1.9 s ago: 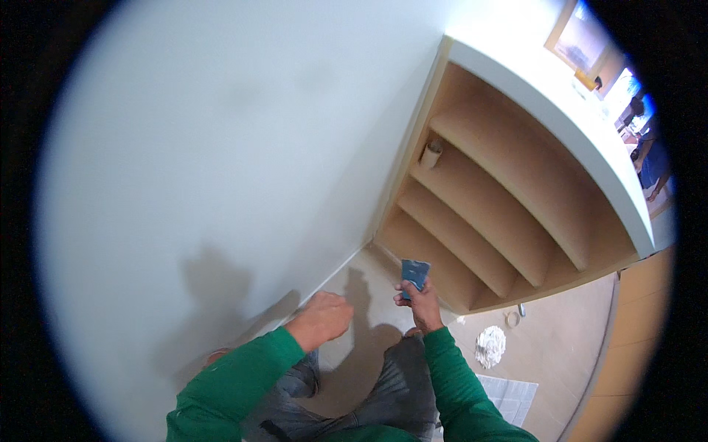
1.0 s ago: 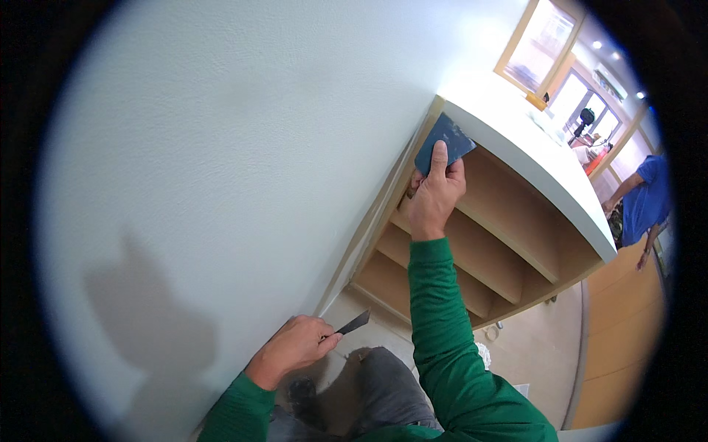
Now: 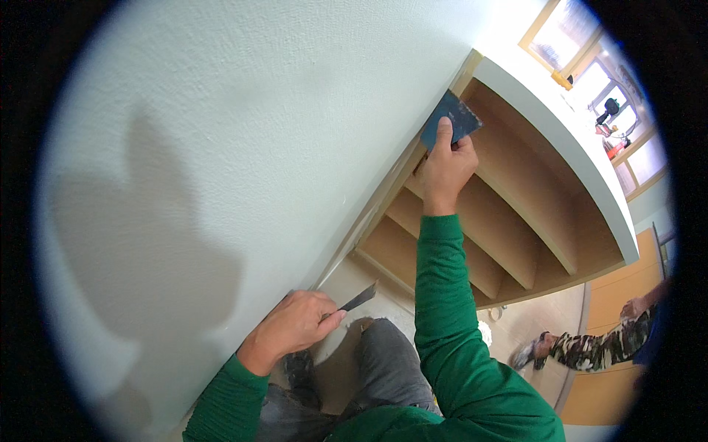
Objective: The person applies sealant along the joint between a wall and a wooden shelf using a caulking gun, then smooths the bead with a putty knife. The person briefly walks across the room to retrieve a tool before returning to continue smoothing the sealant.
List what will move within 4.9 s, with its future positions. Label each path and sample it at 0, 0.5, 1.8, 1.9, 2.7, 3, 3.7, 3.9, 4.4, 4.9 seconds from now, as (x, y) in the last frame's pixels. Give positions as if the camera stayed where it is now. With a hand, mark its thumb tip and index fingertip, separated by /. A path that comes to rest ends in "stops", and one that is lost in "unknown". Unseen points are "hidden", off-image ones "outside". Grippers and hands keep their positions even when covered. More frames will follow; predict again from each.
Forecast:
wide blue scraper: (448, 122) (429, 155) (381, 217) (380, 218) (362, 237) (356, 243) (419, 293) (435, 300) (433, 311) (460, 181)
narrow metal putty knife: (357, 299) (358, 303) (351, 318) (352, 318) (350, 318) (351, 314) (357, 291) (386, 322) (396, 331) (389, 325)
left hand: (344, 316)/(329, 318) (344, 319)/(328, 321) (335, 335)/(317, 339) (335, 336)/(317, 340) (335, 334)/(316, 337) (337, 330)/(318, 332) (346, 315)/(342, 325) (363, 330)/(369, 342) (377, 340)/(384, 343) (369, 305)/(377, 313)
right hand: (448, 121)/(440, 129) (427, 154)/(422, 156) (379, 216)/(377, 223) (378, 217)/(377, 224) (360, 234)/(361, 240) (354, 241)/(357, 247) (425, 296)/(418, 293) (440, 301)/(427, 295) (435, 310)/(428, 313) (461, 187)/(454, 180)

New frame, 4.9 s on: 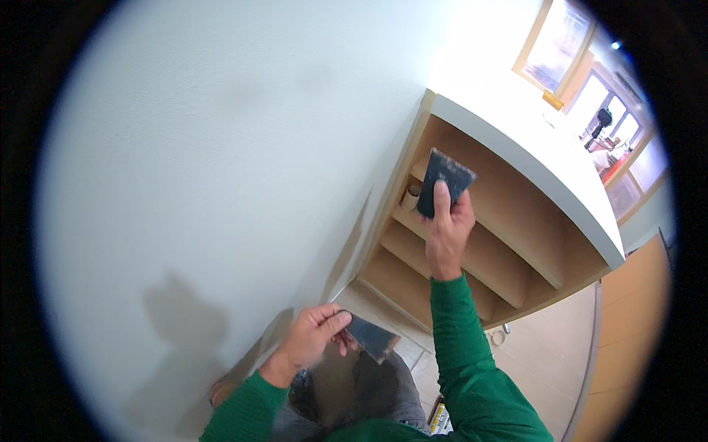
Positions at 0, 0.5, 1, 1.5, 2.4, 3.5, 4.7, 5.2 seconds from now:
wide blue scraper: (444, 181) (445, 140) (442, 135) (436, 149) (452, 123) (395, 237) (454, 126) (448, 121)
narrow metal putty knife: (371, 337) (380, 339) (380, 338) (380, 339) (389, 342) (389, 344) (388, 336) (391, 337)
left hand: (348, 314)/(357, 324) (352, 317)/(357, 330) (353, 317)/(359, 329) (355, 319)/(360, 329) (368, 322)/(370, 332) (369, 323)/(371, 334) (365, 319)/(369, 321) (368, 320)/(373, 322)
right hand: (444, 187)/(438, 182) (445, 142)/(439, 141) (441, 133)/(437, 134) (433, 150)/(430, 151) (449, 122)/(443, 128) (396, 233)/(394, 236) (455, 125)/(446, 133) (447, 122)/(441, 130)

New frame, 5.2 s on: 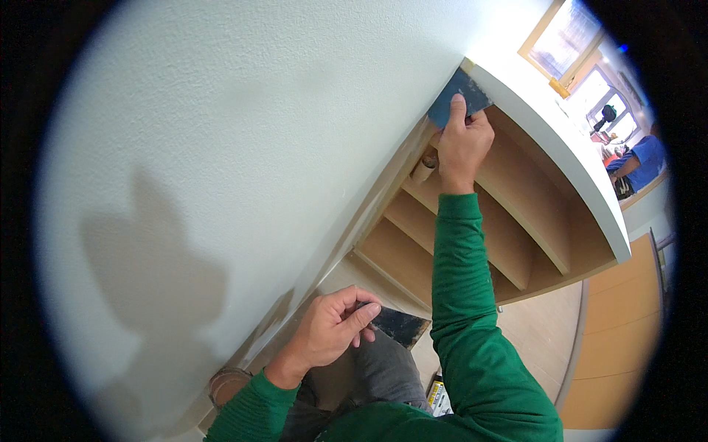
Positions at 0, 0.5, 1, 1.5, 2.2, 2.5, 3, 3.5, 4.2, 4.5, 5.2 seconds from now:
wide blue scraper: (458, 98) (435, 146) (462, 94) (417, 164) (379, 209) (369, 220) (356, 257) (408, 274) (386, 286) (394, 288) (355, 254)
narrow metal putty knife: (398, 326) (398, 325) (400, 324) (402, 333) (401, 335) (404, 330) (410, 314) (380, 295) (363, 286) (369, 292) (384, 291)
left hand: (375, 309)/(378, 310) (375, 308)/(379, 310) (376, 308)/(379, 310) (378, 316)/(382, 316) (374, 325)/(378, 322) (374, 320)/(377, 316) (381, 306)/(381, 305) (358, 291)/(356, 285) (350, 286)/(357, 282) (352, 290)/(358, 288) (355, 289)/(365, 285)
right hand: (458, 100)/(450, 107) (438, 142)/(428, 147) (464, 96)/(454, 109) (419, 165)/(415, 174) (379, 209)/(381, 218) (370, 218)/(372, 223) (356, 253)/(361, 261) (407, 271)/(405, 278) (391, 274)/(389, 289) (397, 277)/(397, 291) (352, 254)/(347, 254)

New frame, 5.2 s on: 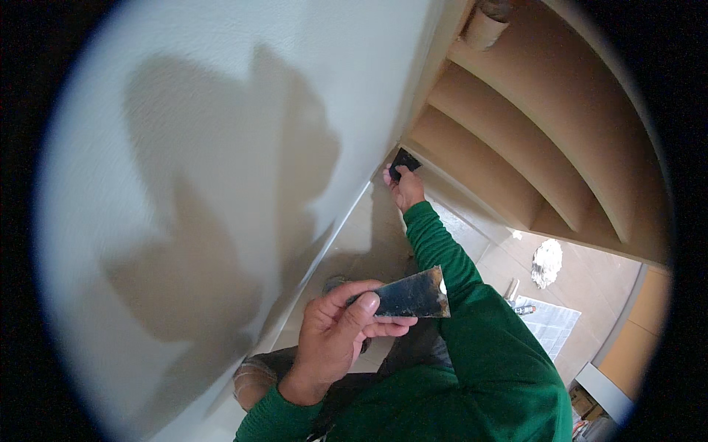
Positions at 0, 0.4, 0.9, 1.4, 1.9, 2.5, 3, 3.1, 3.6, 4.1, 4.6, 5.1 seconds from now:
wide blue scraper: (403, 165) (397, 161) (381, 232) (400, 243) (412, 268) (404, 254) (424, 251) (422, 248) (371, 274) (343, 297) (336, 290) (339, 287)
narrow metal putty knife: (409, 296) (402, 281) (408, 245) (427, 235) (461, 243) (493, 235) (467, 247) (467, 246) (402, 172) (376, 139) (372, 137) (375, 133)
left hand: (365, 300)/(385, 283) (356, 286)/(374, 271) (370, 257)/(385, 247) (408, 270)/(406, 250) (403, 275)/(410, 262) (392, 264)/(400, 247) (399, 273)/(418, 249) (395, 271)/(414, 248) (330, 307)/(355, 275) (301, 336)/(328, 294) (296, 329)/(320, 286) (298, 326)/(323, 286)
right hand: (398, 166)/(392, 165) (393, 161)/(384, 160) (405, 252)/(389, 258) (440, 248)/(431, 236) (471, 256)/(463, 237) (494, 242)/(483, 240) (480, 247)/(470, 254) (482, 247)/(471, 252) (401, 169)/(394, 168) (377, 134)/(371, 135) (381, 128)/(374, 128) (385, 127)/(379, 124)

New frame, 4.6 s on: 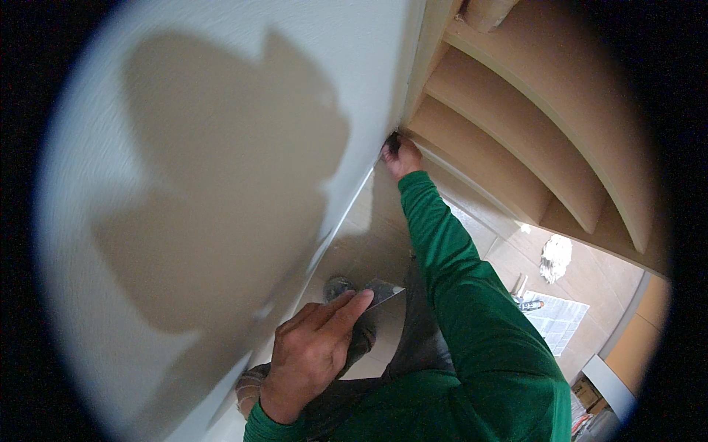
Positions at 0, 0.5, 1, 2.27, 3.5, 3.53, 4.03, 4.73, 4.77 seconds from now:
wide blue scraper: (376, 294) (377, 291) (380, 289) (400, 294) (410, 300) (408, 299) (397, 296) stops
narrow metal putty knife: (393, 143) (396, 140) (402, 137) (431, 118) (436, 182) (431, 181) (399, 155) stops
left hand: (344, 324)/(364, 292) (345, 322)/(365, 291) (351, 318)/(369, 287) (381, 313)/(392, 291) (388, 317)/(402, 297) (386, 316)/(400, 296) (375, 322)/(392, 294) (370, 324)/(384, 295) (370, 324)/(384, 295)
right hand: (401, 134)/(394, 133) (404, 134)/(399, 131) (410, 132)/(405, 129) (439, 112)/(435, 110) (438, 180)/(436, 181) (432, 180)/(430, 180) (403, 150)/(398, 148) (406, 141)/(401, 140) (406, 141)/(401, 140)

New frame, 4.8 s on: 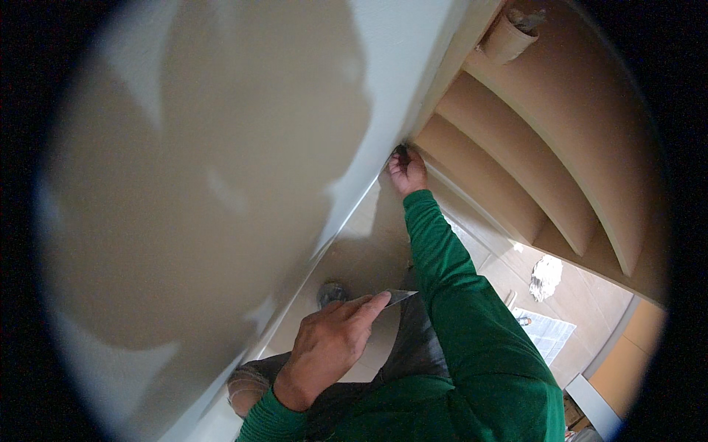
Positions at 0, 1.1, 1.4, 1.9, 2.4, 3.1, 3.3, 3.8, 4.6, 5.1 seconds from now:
wide blue scraper: (391, 297) (401, 291) (401, 289) (408, 289) (398, 287) (374, 287) (360, 284) (345, 331) (337, 346) (321, 348)
narrow metal putty knife: (402, 157) (430, 135) (439, 118) (448, 103) (487, 84) (420, 276) (442, 229) (421, 92) (411, 75) (397, 85)
left hand: (365, 325)/(382, 295) (384, 305)/(396, 285) (384, 303)/(397, 285) (387, 301)/(398, 285) (391, 299)/(400, 283) (363, 290)/(376, 277) (345, 288)/(359, 277) (316, 332)/(343, 311) (308, 347)/(336, 323) (289, 348)/(319, 329)
right hand: (408, 147)/(404, 146) (438, 131)/(432, 127) (449, 120)/(440, 115) (462, 103)/(449, 97) (502, 98)/(482, 82) (430, 287)/(409, 275) (435, 236)/(432, 227) (423, 94)/(407, 98) (412, 71)/(399, 87) (395, 82)/(385, 95)

